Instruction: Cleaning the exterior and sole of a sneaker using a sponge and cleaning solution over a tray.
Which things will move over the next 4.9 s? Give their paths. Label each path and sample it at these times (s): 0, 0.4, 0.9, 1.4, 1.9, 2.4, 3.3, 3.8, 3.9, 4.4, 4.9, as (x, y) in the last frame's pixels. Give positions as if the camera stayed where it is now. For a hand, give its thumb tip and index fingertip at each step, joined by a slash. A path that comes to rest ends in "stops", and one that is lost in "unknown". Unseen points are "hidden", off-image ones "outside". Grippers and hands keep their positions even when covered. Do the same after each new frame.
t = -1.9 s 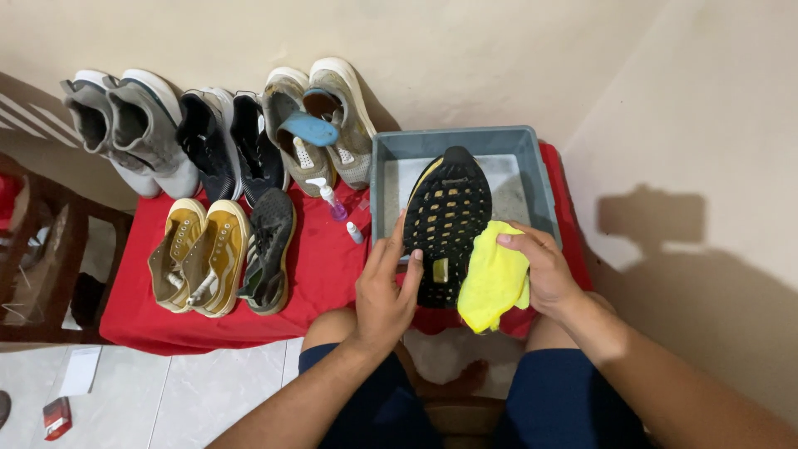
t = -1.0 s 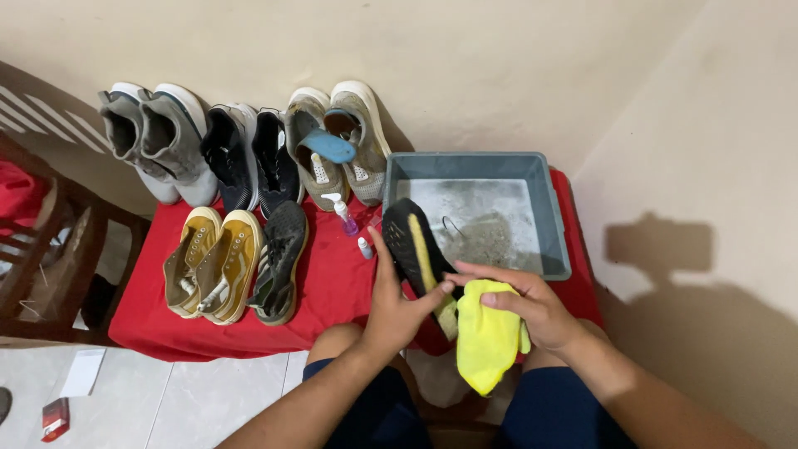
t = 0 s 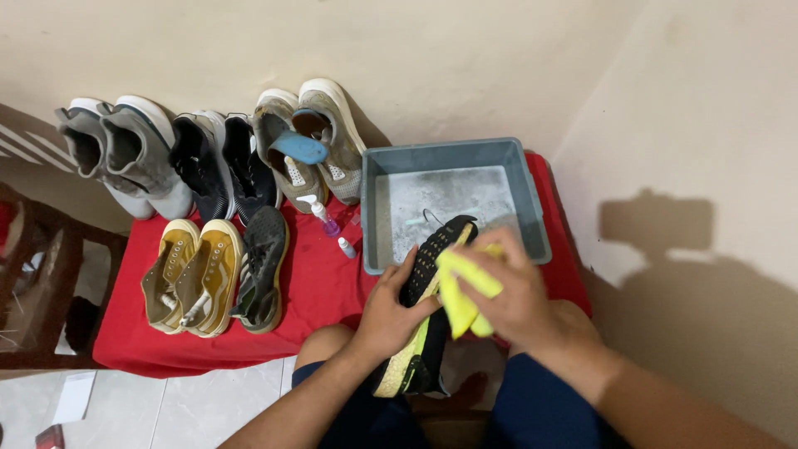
black sneaker with white stripes and yellow midsole: (428, 308) (468, 323) (428, 311) (428, 320) (427, 320) (425, 336) (424, 327) (425, 329) (425, 330) (425, 332) (423, 336)
yellow cleaning cloth: (466, 289) (498, 235) (483, 265) (472, 265) (472, 265) (467, 267) (456, 285) (465, 285) (466, 285) (471, 290) (473, 296)
left hand: (443, 301)/(416, 249) (472, 355)/(463, 260) (441, 293)/(417, 252) (437, 284)/(418, 262) (440, 287)/(414, 262) (461, 297)/(432, 271) (443, 284)/(416, 272) (456, 289)/(423, 275) (456, 288)/(424, 276) (458, 289)/(423, 278) (458, 294)/(419, 283)
right hand: (456, 270)/(454, 246) (495, 233)/(496, 215) (465, 254)/(462, 234) (458, 269)/(451, 257) (460, 267)/(451, 258) (456, 269)/(447, 263) (450, 289)/(440, 280) (457, 278)/(451, 262) stops

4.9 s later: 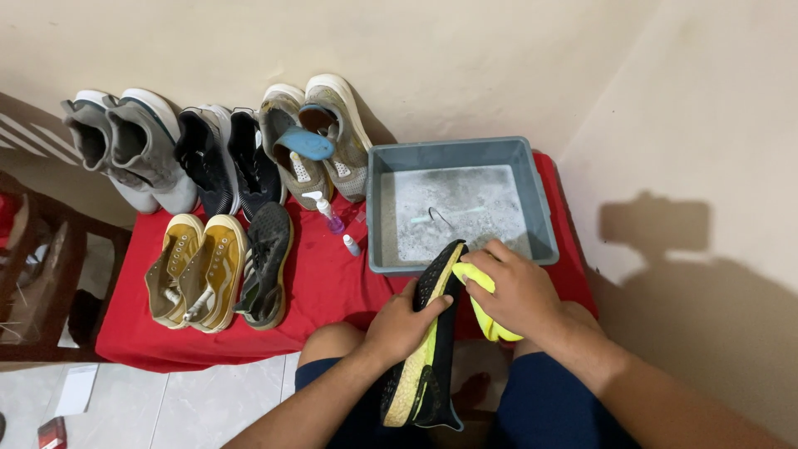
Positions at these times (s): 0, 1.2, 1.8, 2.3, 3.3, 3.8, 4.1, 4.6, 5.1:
black sneaker with white stripes and yellow midsole: (430, 337) (427, 353) (440, 337) (438, 315) (418, 292) (420, 289) (410, 279) (430, 278) (444, 236)
yellow cleaning cloth: (481, 297) (493, 334) (477, 312) (474, 284) (449, 297) (491, 303) (506, 338) (513, 330) (507, 312)
left hand: (468, 295)/(426, 283) (456, 331)/(404, 296) (472, 316)/(423, 281) (454, 302)/(427, 254) (426, 261)/(425, 251) (414, 247)/(423, 261) (377, 239)/(411, 266) (435, 256)/(398, 244) (470, 324)/(429, 230)
right hand: (467, 280)/(462, 264) (466, 315)/(469, 299) (458, 287)/(455, 270) (463, 271)/(461, 241) (433, 315)/(426, 288) (473, 276)/(469, 262) (442, 283)/(449, 298) (460, 285)/(465, 280) (484, 257)/(487, 270)

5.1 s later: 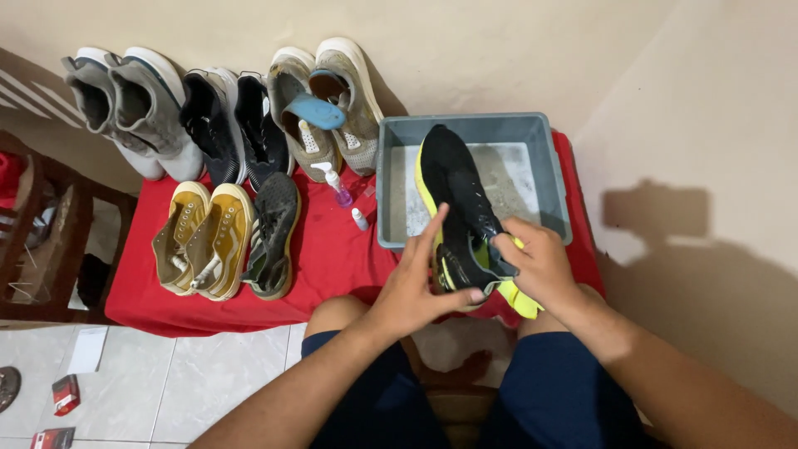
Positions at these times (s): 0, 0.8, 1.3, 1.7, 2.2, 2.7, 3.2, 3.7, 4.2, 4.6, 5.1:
black sneaker with white stripes and yellow midsole: (458, 212) (453, 221) (481, 221) (512, 209) (490, 228) (468, 244) (468, 239) (449, 232) stops
yellow cleaning cloth: (517, 292) (503, 300) (510, 306) (500, 294) (504, 302) (500, 315) (502, 313) (509, 255) (494, 248) (481, 271) (484, 266)
left hand: (482, 302)/(443, 205) (425, 262)/(418, 223) (440, 277)/(442, 208) (432, 261)/(406, 201) (464, 277)/(453, 237) (457, 284)/(444, 260) (459, 279)/(449, 255) (441, 265)/(435, 240) (451, 268)/(449, 246) (450, 262)/(442, 246) (449, 264)/(444, 241)
right hand: (497, 236)/(499, 249) (504, 207)/(466, 238) (497, 231)/(476, 229) (473, 253)/(482, 239) (458, 270)/(472, 250) (452, 291)/(458, 264) (454, 287)/(460, 270) (503, 227)/(514, 198) (495, 235)/(498, 212) (479, 259)/(470, 234) (485, 256)/(474, 229)

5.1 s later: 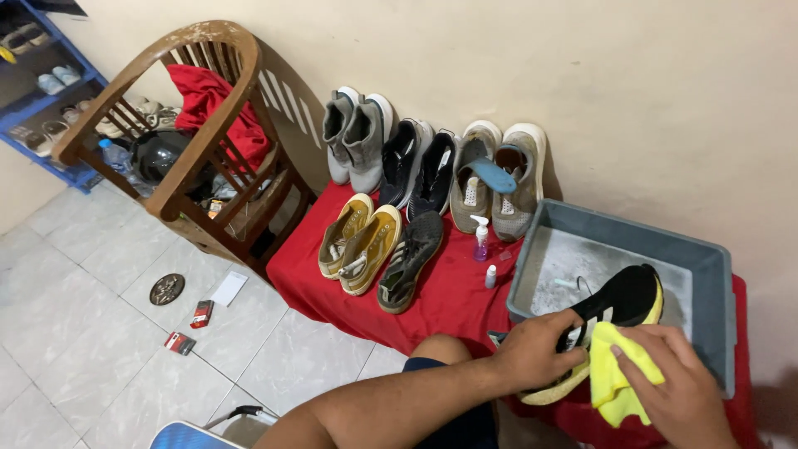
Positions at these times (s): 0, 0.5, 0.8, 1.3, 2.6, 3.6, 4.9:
yellow cleaning cloth: (618, 372) (627, 371) (606, 374) (642, 367) (633, 363) (653, 366) (643, 381)
left hand: (582, 352)/(580, 329) (585, 358)/(585, 338) (577, 356)/(583, 333) (579, 365)/(585, 339) (575, 354)/(575, 332) (574, 356)/(580, 338) (566, 358)/(575, 331)
right hand: (622, 362)/(618, 330) (631, 356)/(630, 324) (610, 358)/(610, 333) (646, 341)/(650, 321) (659, 335)/(657, 323) (675, 331)/(676, 320) (656, 340)/(654, 340)

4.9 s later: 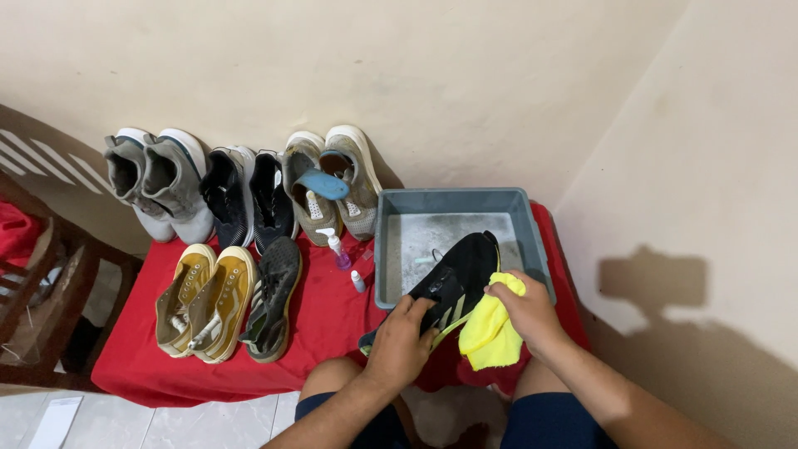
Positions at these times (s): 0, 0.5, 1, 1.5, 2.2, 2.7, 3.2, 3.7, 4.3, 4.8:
black sneaker with white stripes and yellow midsole: (446, 297) (439, 311) (442, 313) (444, 312) (444, 311) (436, 301) (434, 286) (442, 280) (444, 271) (436, 259)
yellow cleaning cloth: (491, 324) (470, 323) (483, 317) (495, 314) (500, 306) (481, 333) (471, 333) (478, 371) (470, 359) (461, 354)
left hand: (433, 331)/(433, 304) (435, 324)/(439, 314) (437, 324)/(441, 312) (439, 327)/(444, 314) (435, 324)/(442, 309) (426, 307)/(430, 299) (418, 300)/(421, 284) (423, 300)/(430, 281) (420, 304)/(431, 277) (415, 294)/(428, 264)
right hand: (488, 286)/(489, 286) (457, 315)/(456, 293) (471, 302)/(469, 283) (489, 288)/(488, 262) (499, 278)/(501, 260) (470, 311)/(466, 288) (460, 308)/(473, 278) (444, 324)/(444, 298) (431, 325)/(452, 291) (406, 315)/(441, 282)

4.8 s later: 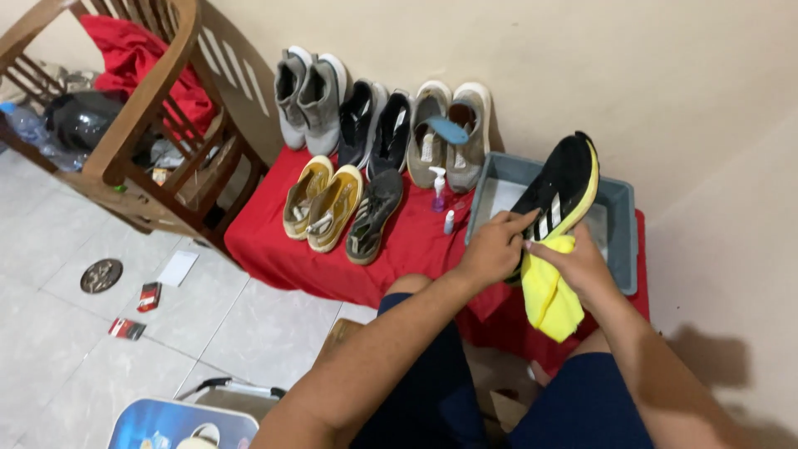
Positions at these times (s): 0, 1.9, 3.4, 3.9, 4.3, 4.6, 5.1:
black sneaker with white stripes and yellow midsole: (550, 208) (463, 209) (462, 204) (460, 202) (465, 202) (486, 203) (436, 194)
yellow cleaning cloth: (550, 289) hidden hidden hidden hidden (511, 249) (455, 240)
left hand: (517, 235)/(538, 213) (480, 220)/(480, 197) (476, 216)/(479, 197) (472, 217)/(480, 203) (479, 223)/(481, 200) (487, 226)/(483, 199) (423, 212)/(422, 183)

